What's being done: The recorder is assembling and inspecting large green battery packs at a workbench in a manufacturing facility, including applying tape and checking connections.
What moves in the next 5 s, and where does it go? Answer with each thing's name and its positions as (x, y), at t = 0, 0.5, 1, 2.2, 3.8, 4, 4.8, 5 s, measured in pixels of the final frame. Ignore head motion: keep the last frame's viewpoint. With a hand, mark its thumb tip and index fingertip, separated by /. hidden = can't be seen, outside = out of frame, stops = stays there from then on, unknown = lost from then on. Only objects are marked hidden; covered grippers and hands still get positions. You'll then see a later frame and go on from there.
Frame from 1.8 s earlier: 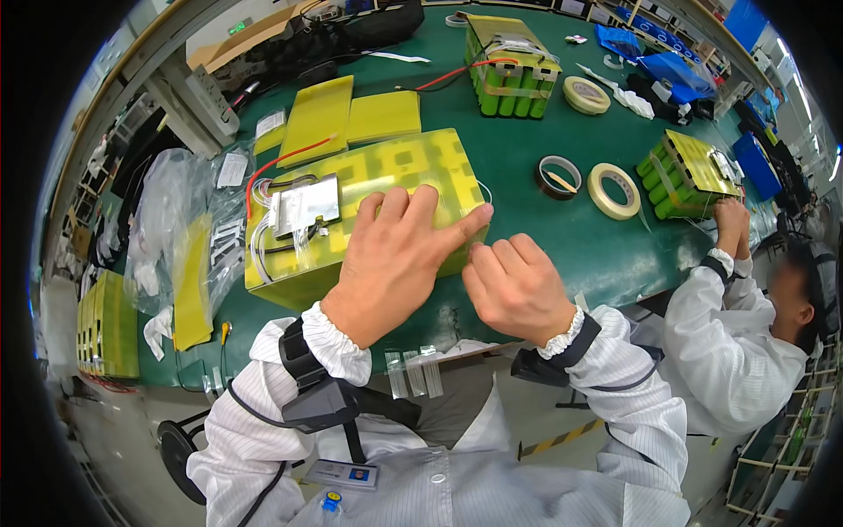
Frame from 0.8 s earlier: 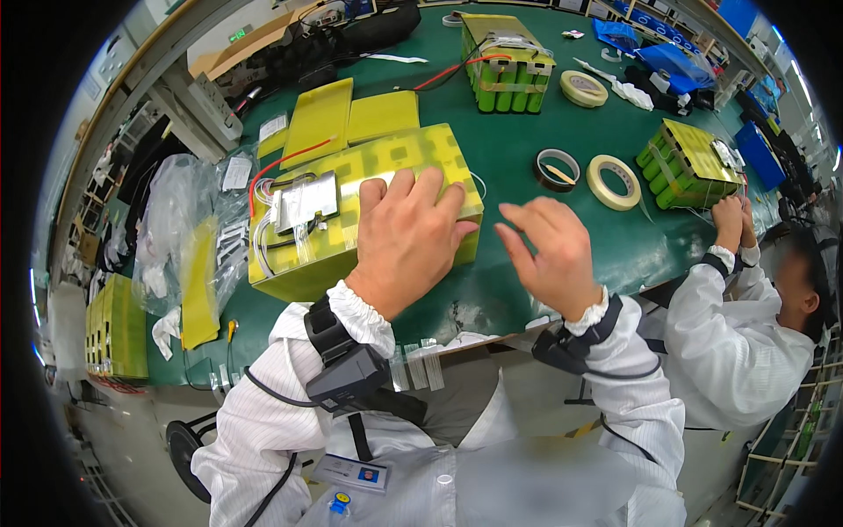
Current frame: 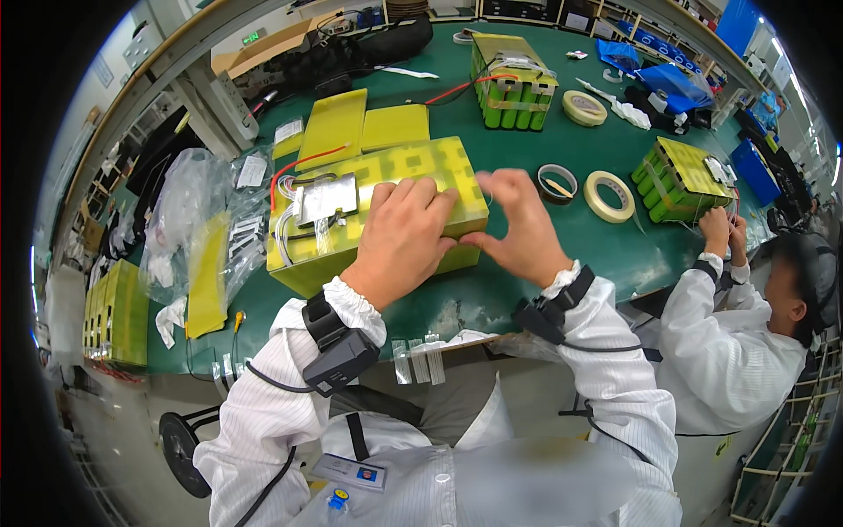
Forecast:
large green battery pack with yellow cover sheets: (373, 215) (372, 215) (371, 217) (376, 215) (397, 213) stops
left hand: (446, 243)/(457, 194) (448, 244)/(460, 190) (449, 245)/(463, 186) (454, 238)/(472, 190) (273, 388)/(273, 370) stops
right hand: (468, 236)/(477, 175) (474, 235)/(470, 190) (470, 220)/(483, 153) (463, 244)/(504, 148) (288, 355)/(294, 347) (291, 343)/(299, 336) (287, 334)/(295, 330) (285, 336)/(293, 333)

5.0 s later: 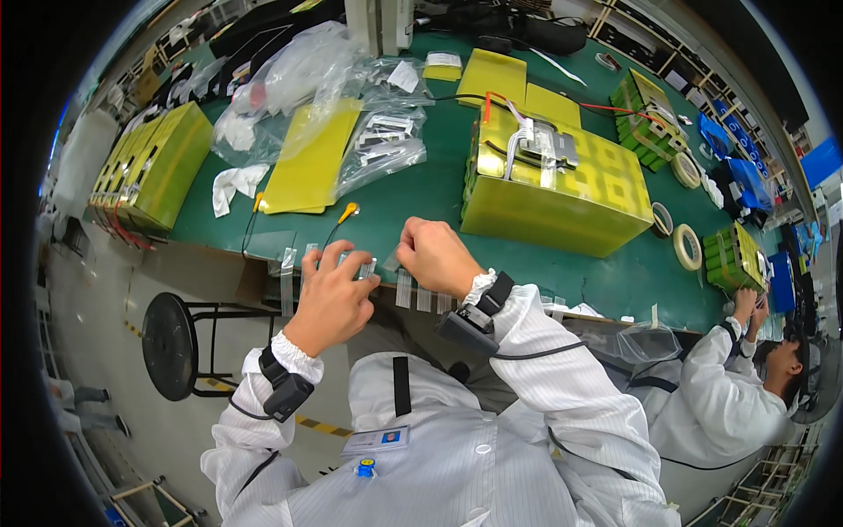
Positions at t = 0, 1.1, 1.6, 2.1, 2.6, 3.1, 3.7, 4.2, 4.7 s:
strip of clear tape: (393, 261) (477, 233) (471, 242) (477, 231) (503, 179) (496, 175) (496, 179) (494, 182) (492, 187)
left hand: (358, 299)/(372, 283) (477, 194)/(483, 168) (483, 195)/(488, 150) (484, 201)/(491, 157) (484, 198)/(475, 132) (486, 200)/(485, 145) (482, 200)/(492, 161) (475, 200)/(497, 166) (473, 203)/(497, 166)
right hand: (403, 246)/(410, 246) (504, 240)/(517, 200) (498, 247)/(514, 207) (508, 236)/(523, 203) (517, 194)/(519, 175) (507, 193)/(509, 177) (504, 196)/(505, 180) (506, 213)/(503, 192) (500, 219)/(499, 208)

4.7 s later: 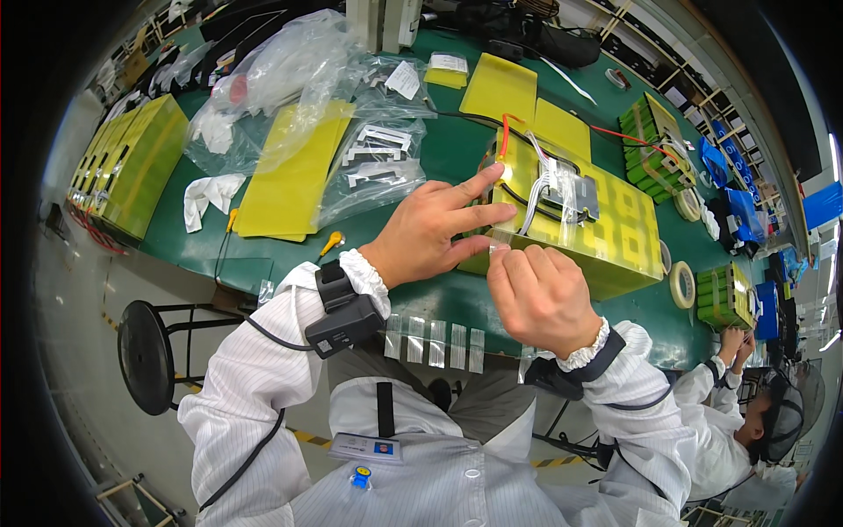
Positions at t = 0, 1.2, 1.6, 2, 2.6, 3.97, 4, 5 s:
left hand: (476, 244)/(510, 209) (499, 236)/(505, 214) (490, 239)/(500, 214) (481, 239)/(494, 209) (488, 246)/(493, 208) (479, 234)/(488, 210) (478, 236)/(488, 213) (475, 227)/(488, 206)
right hand: (507, 272)/(509, 261) (481, 298)/(489, 292) (517, 306)/(526, 285) (587, 258)/(618, 233) (575, 265)/(603, 222) (578, 259)/(591, 233) stops

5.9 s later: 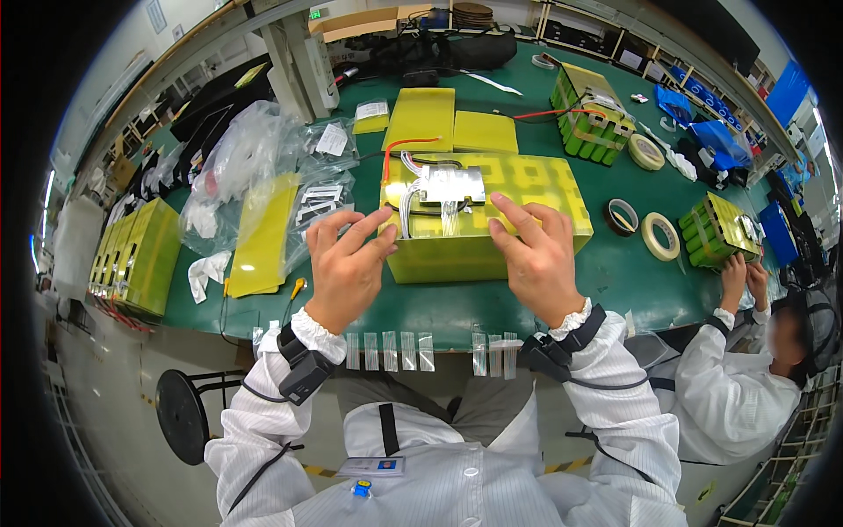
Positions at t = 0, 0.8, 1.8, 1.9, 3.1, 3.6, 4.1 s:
large green battery pack with yellow cover sheets: (481, 215) (482, 216) (482, 216) (482, 216) (483, 213) (473, 228) (490, 235)
left hand: (387, 246)/(392, 227) (369, 269)/(375, 234) (417, 313)/(411, 301) (449, 317)/(443, 298) (456, 279)/(440, 257) (409, 260)/(400, 235) (492, 326)/(442, 243)
right hand: (510, 243)/(498, 222) (554, 265)/(559, 234) (609, 174)/(600, 168) (597, 152)/(574, 161) (580, 171)/(537, 191) (597, 242)/(554, 239) (588, 247)/(549, 234)

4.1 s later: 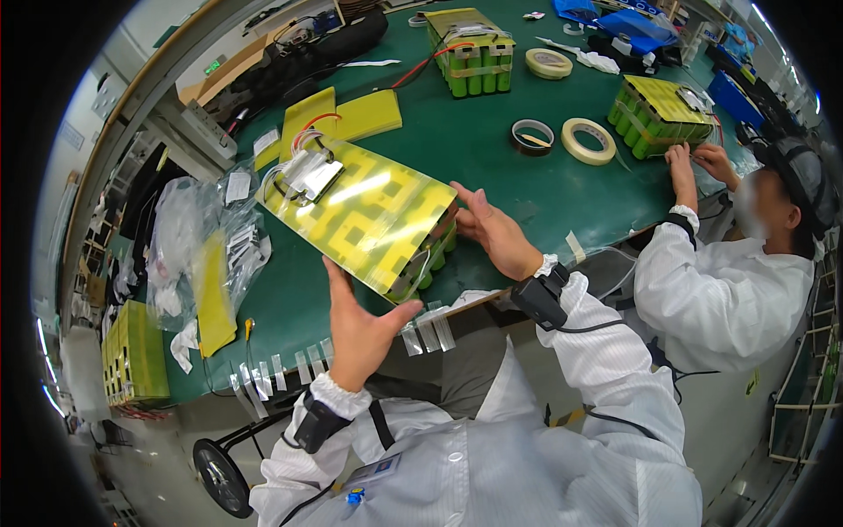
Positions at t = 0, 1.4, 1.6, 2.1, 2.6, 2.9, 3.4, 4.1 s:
large green battery pack with yellow cover sheets: (362, 219) (343, 214) (339, 210) (338, 213) (344, 212) (345, 210) (337, 214) (329, 218)
left hand: (409, 303)/(333, 243) (307, 284)/(298, 262) (325, 305)/(286, 268) (350, 304)/(279, 276) (379, 303)/(288, 282) (350, 304)/(281, 258) (310, 292)/(273, 247) (301, 266)/(296, 245)
right hand: (481, 185)/(451, 188) (479, 175)/(462, 179) (464, 170)/(457, 154) (429, 162)/(415, 129) (439, 162)/(420, 131) (467, 174)/(447, 143) (493, 193)/(482, 153) (505, 201)/(496, 178)

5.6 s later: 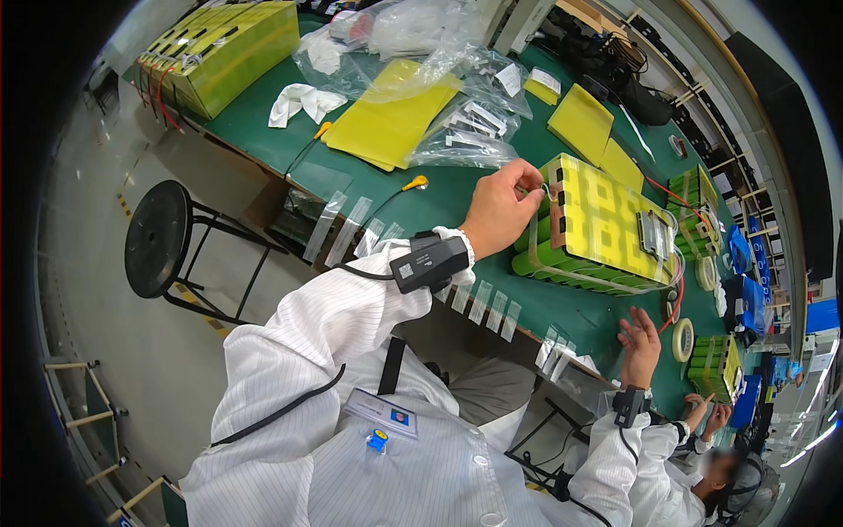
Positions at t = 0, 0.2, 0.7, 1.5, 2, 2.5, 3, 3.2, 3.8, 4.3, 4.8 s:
left hand: (540, 190)/(537, 183) (536, 200)/(536, 194) (530, 219)/(537, 210) (521, 245)/(539, 207) (520, 239)/(531, 204) (522, 258)/(535, 214) (515, 247)/(534, 210) (509, 239)/(523, 198) (498, 234)/(503, 183) (507, 251)/(506, 193) (526, 263)/(519, 196)
right hand: (635, 324)/(638, 307) (635, 324)/(638, 306) (634, 325)/(637, 307) (633, 326)/(636, 308) (632, 327)/(636, 309) (632, 328)/(635, 309) (625, 329)/(631, 311) (623, 332)/(630, 314) (609, 346)/(619, 328) (620, 353)/(627, 338) (629, 353)/(636, 337)

